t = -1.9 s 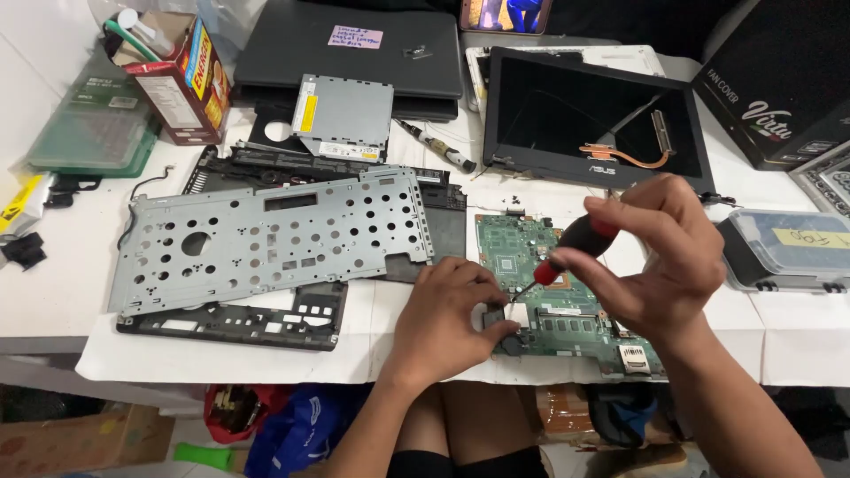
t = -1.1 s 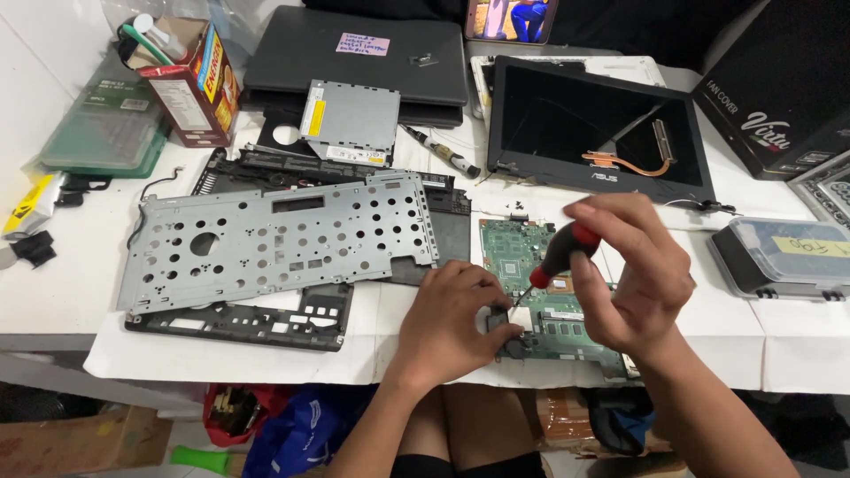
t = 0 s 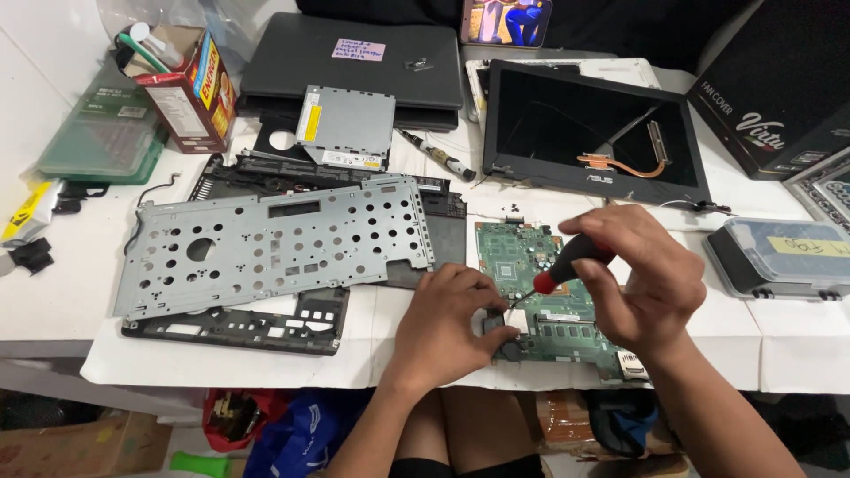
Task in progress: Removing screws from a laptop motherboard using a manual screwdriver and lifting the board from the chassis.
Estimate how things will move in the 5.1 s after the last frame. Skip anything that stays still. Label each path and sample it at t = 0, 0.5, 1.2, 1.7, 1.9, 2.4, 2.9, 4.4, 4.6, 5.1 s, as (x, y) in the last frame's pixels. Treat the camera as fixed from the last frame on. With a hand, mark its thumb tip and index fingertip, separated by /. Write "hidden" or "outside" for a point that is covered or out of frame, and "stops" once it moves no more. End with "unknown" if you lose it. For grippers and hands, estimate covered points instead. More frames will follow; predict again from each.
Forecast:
red and black screwdriver: (558, 271) (564, 269) (555, 259) (543, 265) (545, 258) (555, 264) (561, 271) (542, 268) (541, 271) (549, 266)
right hand: (580, 261)/(583, 225) (613, 239)/(586, 213) (574, 237)/(577, 196) (562, 237)/(544, 218) (553, 214)/(548, 207) (566, 222)/(567, 219) (577, 230)/(580, 230) (572, 263)/(556, 230) (567, 260)/(548, 239) (579, 256)/(575, 220)

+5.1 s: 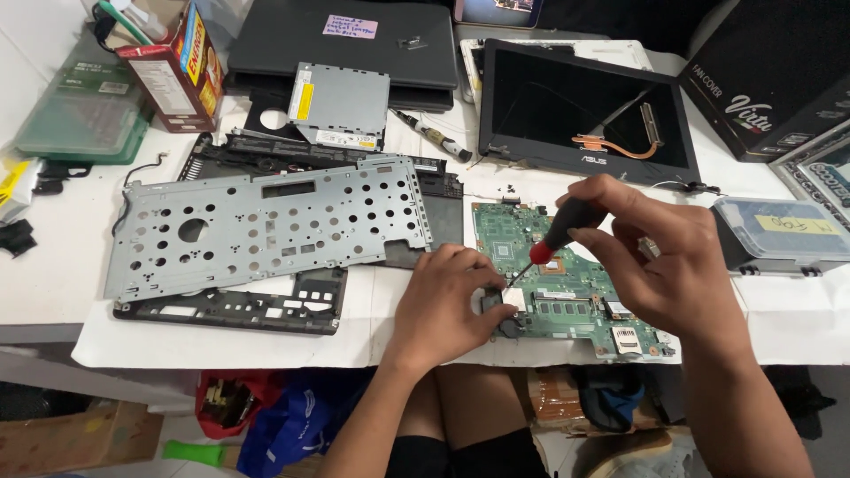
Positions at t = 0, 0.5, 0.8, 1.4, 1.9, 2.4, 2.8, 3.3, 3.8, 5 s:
red and black screwdriver: (551, 242) (566, 243) (583, 244) (597, 134) (586, 146) (594, 139) (593, 139) (592, 139) (594, 137) (611, 142)
left hand: (515, 308)/(503, 290) (515, 312)/(503, 289) (517, 310)/(505, 291) (513, 307)/(503, 290) (514, 303)/(505, 287) (504, 187)/(505, 174) (502, 178)/(498, 176) (505, 177)/(507, 179) (506, 183)/(510, 174) (500, 214)/(484, 209)
right hand: (581, 231)/(578, 195) (574, 235)/(596, 204) (574, 241)/(603, 221) (633, 92)/(629, 111) (612, 106)/(615, 124) (627, 99)/(622, 116) (634, 93)/(623, 112) (633, 91)/(618, 113) (637, 90)/(622, 112) (649, 92)/(648, 117)

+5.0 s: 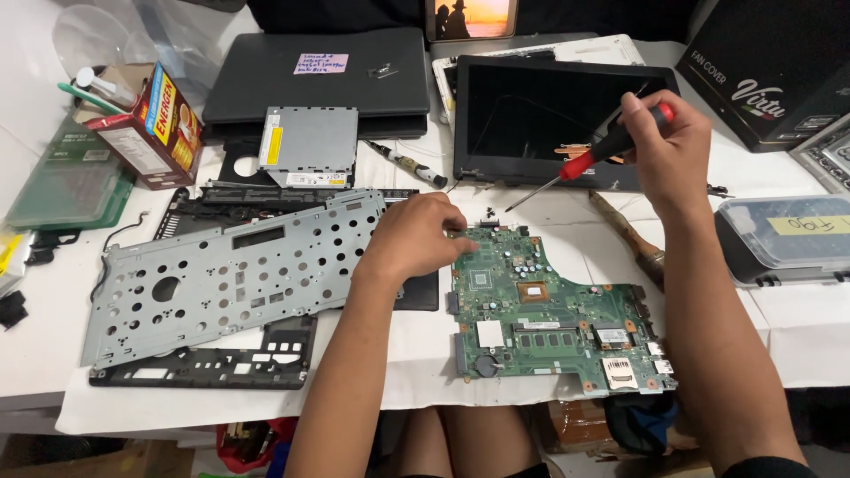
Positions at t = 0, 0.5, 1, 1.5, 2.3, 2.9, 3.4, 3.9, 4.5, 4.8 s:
red and black screwdriver: (591, 155) (586, 163) (588, 164) (551, 180) (556, 161) (557, 158) (565, 148) (592, 144) (579, 156) (577, 157)
green laptop motherboard: (546, 312) (552, 331) (551, 334) (552, 336) (552, 339) (544, 328) (531, 305) (383, 115) (429, 121) (523, 211)
left hand: (477, 245)/(461, 239) (485, 259)/(467, 260) (476, 251)/(470, 246) (466, 255)/(472, 257) (472, 252)/(475, 256) (482, 229)/(492, 238) (468, 205)/(480, 211) (363, 161)/(373, 145) (362, 156)/(372, 144) (397, 152)/(407, 144)
right hand: (624, 99)/(627, 126) (611, 108)/(614, 132) (611, 110)/(614, 134) (565, 142)/(571, 157) (583, 140)/(596, 139) (581, 133)/(597, 140) (593, 121)/(607, 130) (633, 94)/(638, 120) (606, 108)/(612, 129) (610, 139)/(614, 132)

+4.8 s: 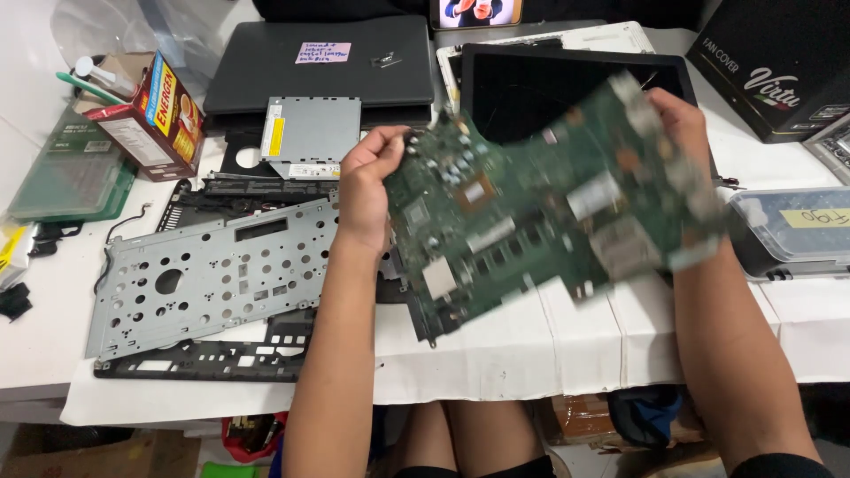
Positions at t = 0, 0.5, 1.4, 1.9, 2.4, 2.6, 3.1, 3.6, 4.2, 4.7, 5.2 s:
red and black screwdriver: (587, 149) (585, 150) (591, 147) (595, 141) (601, 136) (601, 135) (590, 141) (583, 147) (587, 144) (588, 139) (578, 133)
green laptop motherboard: (531, 206) (522, 305) (519, 311) (520, 303) (541, 299) (543, 301) (546, 310) stops
left hand: (403, 145)/(413, 136) (445, 176)/(455, 181) (466, 211)/(457, 224) (472, 197)/(465, 216) (483, 195)/(470, 217) (485, 202)/(478, 221) (490, 210)/(479, 195) (489, 198)/(488, 191) (478, 191)/(478, 197) (480, 168)/(471, 190) (459, 146)/(463, 168)
right hand: (622, 132)/(626, 125) (615, 102)/(623, 123) (622, 99)/(630, 122) (634, 91)/(639, 117) (643, 86)/(649, 116) (647, 90)/(645, 107) (628, 106)/(634, 108) (619, 111)/(625, 116) (628, 108)/(633, 112) (633, 107)/(637, 108) (623, 114)/(635, 113)

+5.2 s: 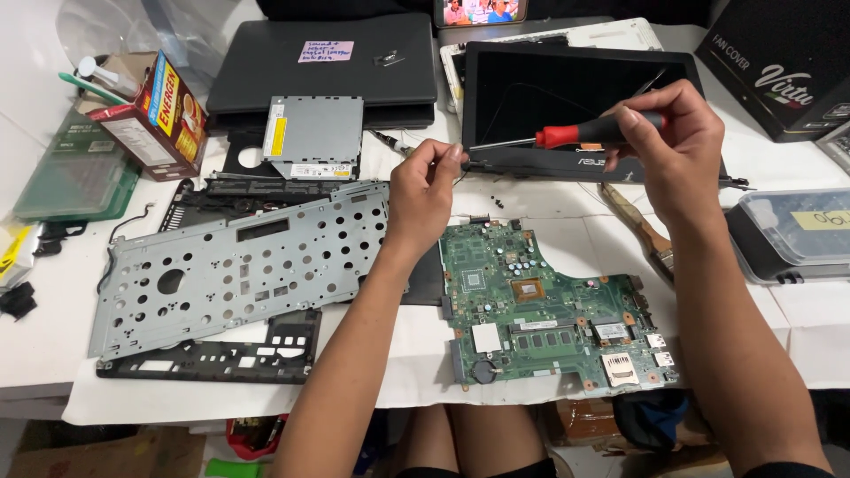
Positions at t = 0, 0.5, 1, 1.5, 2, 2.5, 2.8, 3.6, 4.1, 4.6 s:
red and black screwdriver: (576, 134) (562, 137) (555, 142) (577, 130) (661, 194) (571, 305) (586, 281) (569, 309) (562, 321) (552, 320)
left hand: (456, 149)/(461, 170) (439, 141)/(447, 162) (435, 142)/(441, 163) (447, 149)/(447, 137) (427, 333)/(433, 308) (498, 406)/(458, 318) (500, 431)/(469, 325) (495, 403)/(477, 338) (500, 392)/(491, 350) (501, 391)/(491, 340)
right hand: (622, 114)/(635, 113) (604, 129)/(623, 123) (583, 157)/(605, 125) (616, 122)/(624, 107) (716, 188)/(715, 160) (614, 318)/(599, 266) (630, 293)/(617, 237) (609, 322)/(596, 269) (601, 335)/(591, 281) (586, 333)/(581, 285)

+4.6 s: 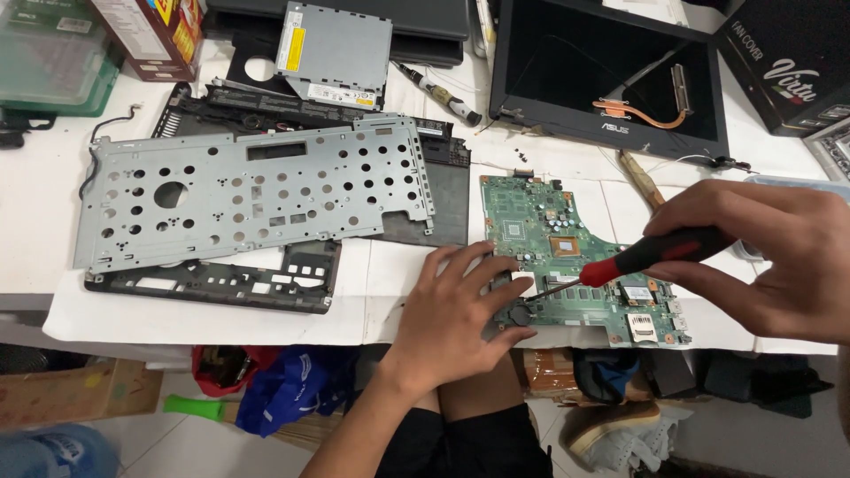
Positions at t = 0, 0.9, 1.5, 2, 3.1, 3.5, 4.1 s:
red and black screwdriver: (619, 264) (607, 280) (612, 269) (630, 264) (633, 274) (633, 283) (630, 287)
left hand: (537, 332)/(528, 284) (548, 331)/(541, 292) (558, 333)/(551, 290) (565, 333)/(550, 289) (566, 334)/(556, 292) (566, 334)/(551, 293) (566, 333)/(558, 292)
right hand: (654, 278)/(658, 232) (645, 302)/(617, 265) (596, 271)/(649, 232) (600, 268)/(658, 216) (683, 273)/(675, 240) (679, 287)/(641, 254) (645, 278)/(654, 259)

